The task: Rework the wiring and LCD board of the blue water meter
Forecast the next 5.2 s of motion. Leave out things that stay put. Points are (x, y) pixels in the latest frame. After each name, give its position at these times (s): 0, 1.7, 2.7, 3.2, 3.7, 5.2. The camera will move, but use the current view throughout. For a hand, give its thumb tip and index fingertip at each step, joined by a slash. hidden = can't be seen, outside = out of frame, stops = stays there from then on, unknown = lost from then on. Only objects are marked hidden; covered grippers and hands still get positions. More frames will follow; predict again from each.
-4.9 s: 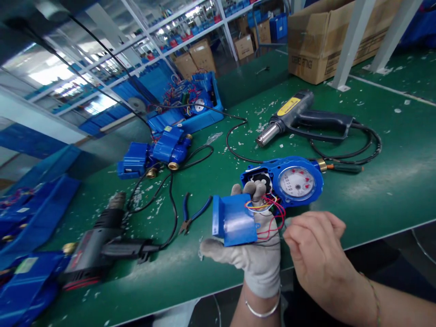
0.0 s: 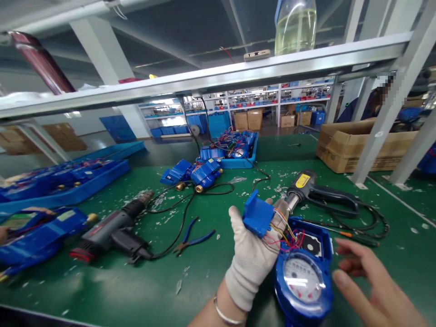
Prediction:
blue water meter body with dial: (305, 272) (298, 256) stops
blue LCD board holder: (259, 215) (269, 222) (272, 236) (278, 242) hidden (264, 232)
left hand: (236, 206)/(270, 200) (242, 221)/(253, 206) (269, 227)/(250, 213) unknown

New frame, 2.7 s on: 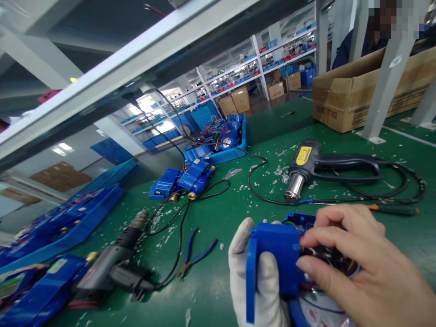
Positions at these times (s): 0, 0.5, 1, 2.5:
blue LCD board holder: (274, 262) (284, 266) hidden (265, 247)
right hand: (301, 261)/(304, 246) (302, 256)/(314, 258) (312, 237)/(301, 231) (330, 166)/(328, 156)

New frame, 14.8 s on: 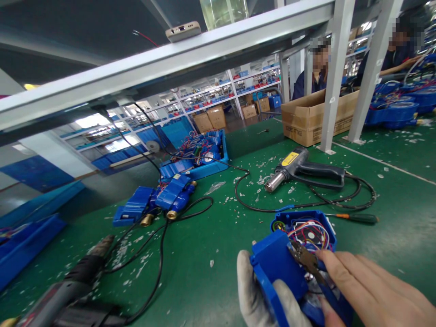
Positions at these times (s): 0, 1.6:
right hand: (332, 295)/(321, 257) (321, 280)/(314, 238)

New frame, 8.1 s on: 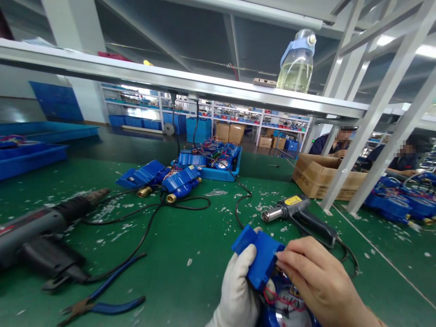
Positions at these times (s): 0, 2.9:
blue LCD board holder: (259, 254) (343, 296)
right hand: (289, 266)/(280, 259) (367, 298)/(348, 275)

